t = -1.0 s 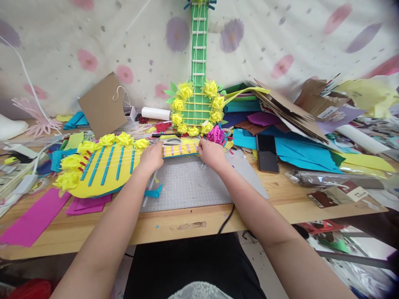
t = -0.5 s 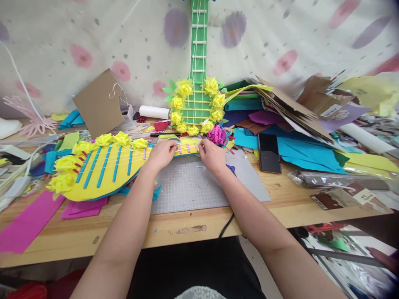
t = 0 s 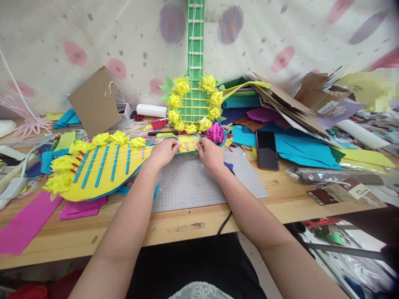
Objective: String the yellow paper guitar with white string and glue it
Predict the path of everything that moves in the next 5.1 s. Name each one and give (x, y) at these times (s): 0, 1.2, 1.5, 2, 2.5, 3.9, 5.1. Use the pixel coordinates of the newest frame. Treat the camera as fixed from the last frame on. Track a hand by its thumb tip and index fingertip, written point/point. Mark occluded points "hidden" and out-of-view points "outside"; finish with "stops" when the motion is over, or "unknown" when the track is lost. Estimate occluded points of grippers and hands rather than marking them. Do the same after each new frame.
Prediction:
blue hot glue gun: (229, 166) (217, 158) (223, 158) (242, 151) (243, 146) (240, 144) (244, 148)
white string: (189, 144) (196, 144) (195, 143) (196, 143) (197, 144) (197, 145) (192, 146)
left hand: (179, 145)/(177, 150) (185, 143)/(183, 147) (185, 141)/(183, 146) (186, 140)/(184, 145) (188, 142)/(186, 147) (190, 146)/(187, 150) (190, 145)/(187, 149)
right hand: (199, 144)/(199, 146) (217, 165)/(219, 155) (226, 163)/(227, 155) (246, 156)/(243, 150) (245, 153)/(244, 151) (237, 151)/(241, 143) (191, 149)/(192, 145)

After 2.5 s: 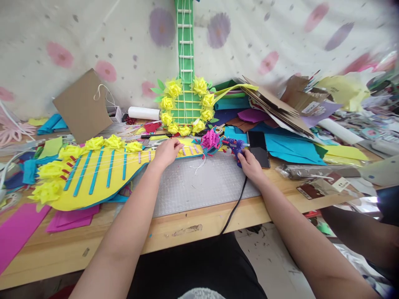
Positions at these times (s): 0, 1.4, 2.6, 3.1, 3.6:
white string: (191, 146) (192, 148) (186, 148) (182, 147) (181, 148)
left hand: (182, 145)/(180, 149) (184, 148)/(181, 152) (184, 148)/(182, 152) (172, 139)/(175, 143) (174, 151)/(174, 151)
right hand: (238, 154)/(237, 151) (231, 152)/(234, 144) (186, 151)/(186, 147) (188, 150)/(191, 152) (189, 150)/(190, 152)

